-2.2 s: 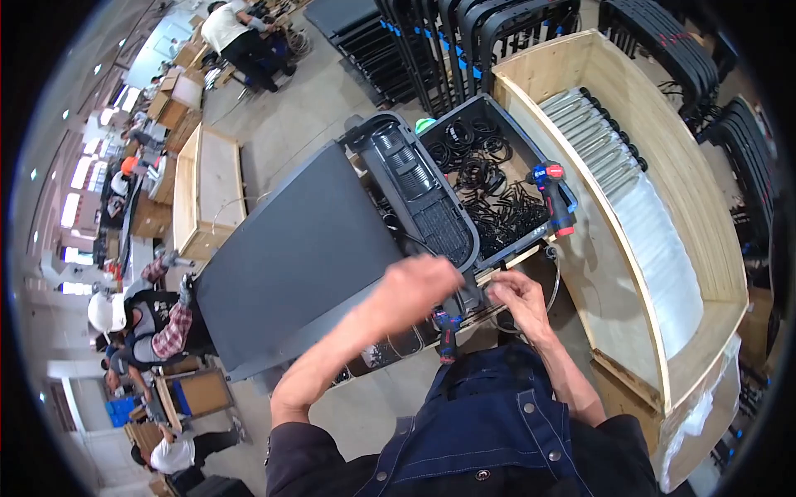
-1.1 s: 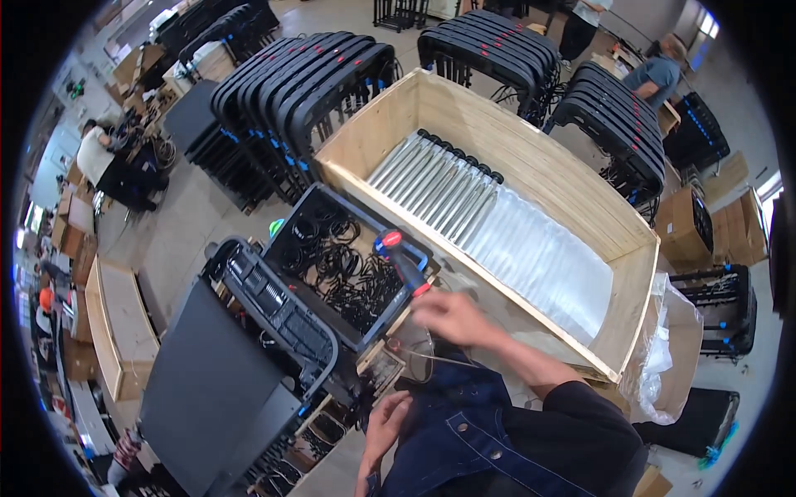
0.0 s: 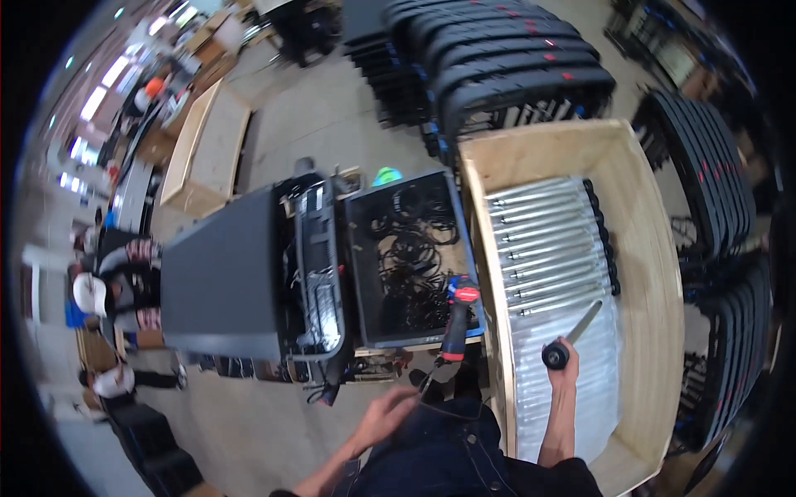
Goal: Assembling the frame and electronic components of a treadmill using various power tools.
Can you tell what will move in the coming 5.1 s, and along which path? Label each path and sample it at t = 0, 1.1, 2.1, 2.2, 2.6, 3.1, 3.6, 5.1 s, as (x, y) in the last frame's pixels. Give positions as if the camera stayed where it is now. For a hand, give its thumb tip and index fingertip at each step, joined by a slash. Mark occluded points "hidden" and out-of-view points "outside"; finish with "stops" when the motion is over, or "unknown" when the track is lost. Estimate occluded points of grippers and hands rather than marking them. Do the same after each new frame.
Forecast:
steel roller with black pulley: (571, 339) (299, 383) (313, 386) (316, 386) (276, 390) (266, 189) (260, 185) (302, 352)
black rubber drive belt loop: hidden (437, 258) (305, 381) (314, 377) (303, 341) (325, 171) (287, 171) hidden
left hand: (412, 401)/(416, 391) (285, 378)/(322, 377) (316, 391)/(318, 357) (311, 393)/(316, 361) (307, 352)/(304, 319) (259, 203)/(257, 200) (260, 210)/(250, 199) (302, 361)/(301, 363)
right hand: (563, 337)/(560, 337) (450, 256)/(447, 263) (319, 401)/(317, 393) (326, 395)/(329, 389) (309, 370)/(292, 318) (306, 150)/(325, 152) (258, 159)/(278, 161) (296, 180)/(312, 184)

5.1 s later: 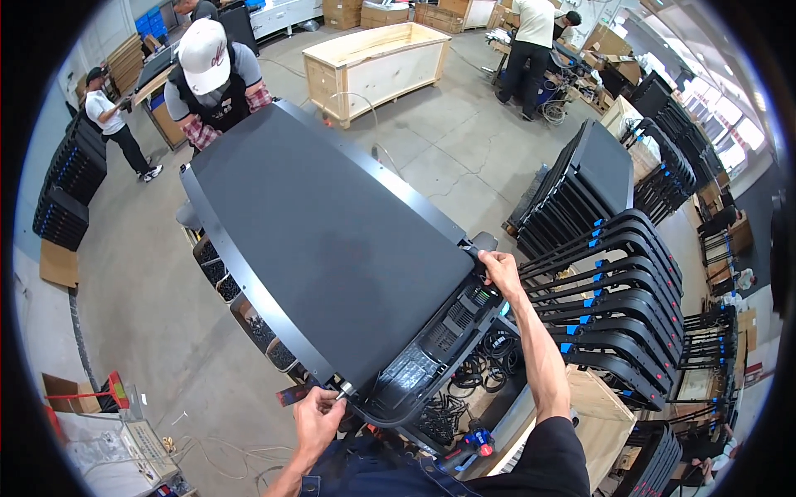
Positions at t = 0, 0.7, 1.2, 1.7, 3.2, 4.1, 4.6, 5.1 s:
left hand: (341, 401)/(335, 399) (350, 396)/(341, 395) (346, 392)/(331, 388) (345, 388)/(329, 385) (348, 380)/(363, 377) (336, 379)/(346, 381) (337, 379)/(343, 375) (340, 380)/(347, 373)
right hand: (479, 252)/(481, 268) (490, 244)/(489, 263) (514, 302)/(512, 301) (396, 385)/(399, 394) (406, 419)/(408, 419) (368, 406)/(370, 402) (359, 406)/(361, 400) (357, 404)/(362, 398)

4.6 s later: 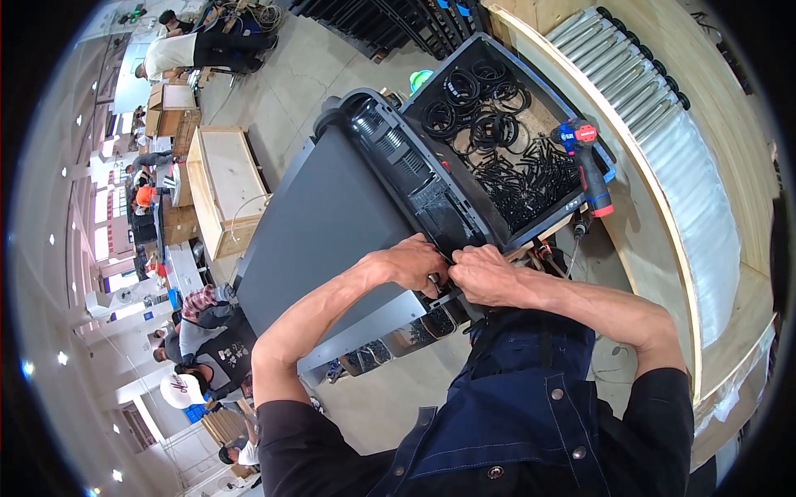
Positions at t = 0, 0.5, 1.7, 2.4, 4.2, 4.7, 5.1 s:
blue and red drill with long bit: (585, 157) (585, 157) (586, 265) (575, 230) (573, 224) (556, 220) (557, 218)
left hand: (433, 296)/(436, 286) (436, 293)/(436, 281) (442, 295)/(438, 287) (444, 295)/(441, 287) (439, 293)/(439, 291) (434, 302)/(446, 273) (372, 281)/(353, 271)
right hand: (469, 282)/(465, 277) (468, 283)/(463, 275) (577, 295)/(578, 276) (575, 260)/(572, 236) (582, 269)/(572, 245) (567, 263)/(560, 247) (564, 254)/(553, 231)

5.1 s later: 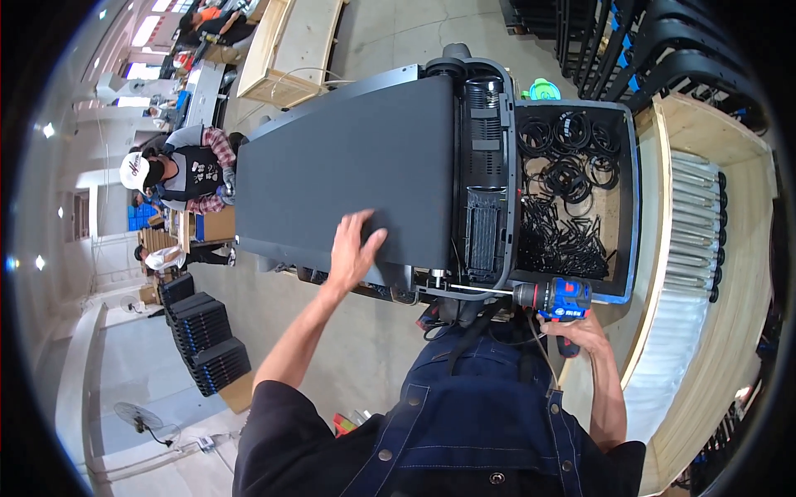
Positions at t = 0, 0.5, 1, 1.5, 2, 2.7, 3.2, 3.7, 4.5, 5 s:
black treadmill deck: (367, 180) (367, 180) (367, 180) (367, 180) (367, 180) (350, 170) (258, 220) (353, 122) (399, 187) (377, 181)
blue and red drill with long bit: (562, 303) (639, 289) (634, 270) (622, 274) stops
left hand: (384, 232)/(372, 211) (370, 251)/(360, 232) (381, 248)/(368, 228) (348, 268)/(336, 237) (304, 248)/(290, 228) (295, 252)/(289, 237) (169, 266)/(147, 255) (193, 105)/(199, 105) (274, 192)/(272, 177) (282, 238)/(276, 225)
right hand: (544, 329)/(550, 304) (618, 290)/(628, 279) (613, 292)/(634, 281) (383, 305)/(391, 294) (372, 249)/(373, 251) (366, 256)/(370, 252) (197, 342)/(202, 295) (377, 199)/(388, 188) (446, 213)/(438, 203) (450, 252)/(445, 243)

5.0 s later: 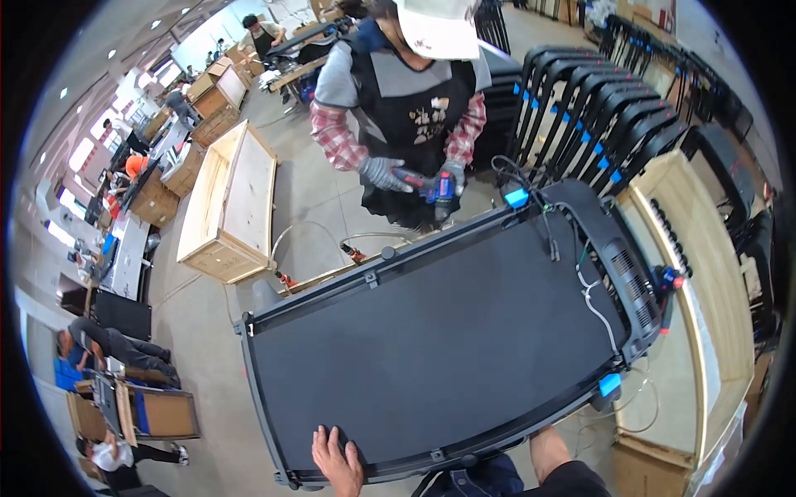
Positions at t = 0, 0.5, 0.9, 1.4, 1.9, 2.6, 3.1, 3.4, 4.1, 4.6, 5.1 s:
blue and red drill with short bit: (540, 425) (540, 425) (540, 425) (540, 425) (555, 420) (591, 436) (602, 434) (600, 437) (604, 430) (637, 389) (658, 374)
left hand: (348, 444)/(332, 429) (360, 446)/(344, 432) (358, 441)/(342, 428) (445, 478)/(442, 470) (504, 435)/(502, 429) (505, 441)/(499, 441) (516, 447)/(521, 438) (507, 441)/(520, 437) (523, 421)/(525, 423) (486, 333)/(480, 324) (553, 400)/(543, 406)
right hand: (542, 374)/(531, 370) (547, 338)/(539, 332) (509, 453)/(520, 452) (545, 432)/(551, 418) (559, 432)/(565, 408) (591, 452)/(586, 438) (596, 448)/(591, 433) (591, 449)/(589, 432) (594, 437)/(590, 419) (614, 412)/(609, 391) (635, 399)/(631, 376)

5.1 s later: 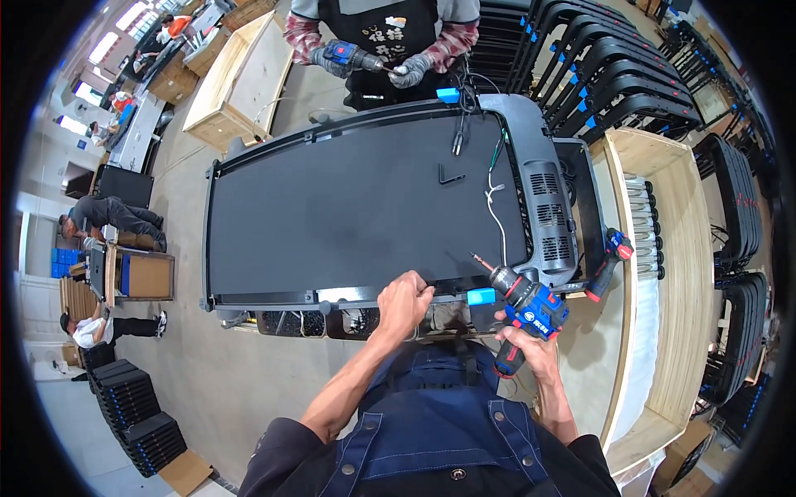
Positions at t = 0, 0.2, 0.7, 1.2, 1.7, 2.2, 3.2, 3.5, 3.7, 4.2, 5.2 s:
blue and red drill with short bit: (531, 307) (529, 317) (524, 305) (504, 290) (486, 298) (488, 289) (527, 328) (515, 337) (500, 337) (478, 334) (505, 303)
left hand: (431, 292)/(420, 294) (436, 289)/(425, 291) (449, 277)/(447, 268) (451, 273)/(448, 269) (453, 276)/(451, 272) (447, 284)/(449, 275) (410, 327)/(409, 321) (409, 326)/(409, 324) (402, 329)/(401, 325) (408, 328)/(418, 327) (463, 303)/(485, 306)
right hand: (507, 330)/(512, 303) (505, 338)/(511, 310) (519, 331)/(522, 315) (517, 311)/(516, 295) (510, 304)/(504, 288) (510, 298)/(503, 282) (521, 356)/(524, 337) (510, 363)/(514, 345) (497, 363)/(501, 345) (476, 361)/(476, 344) (515, 321)/(511, 300)

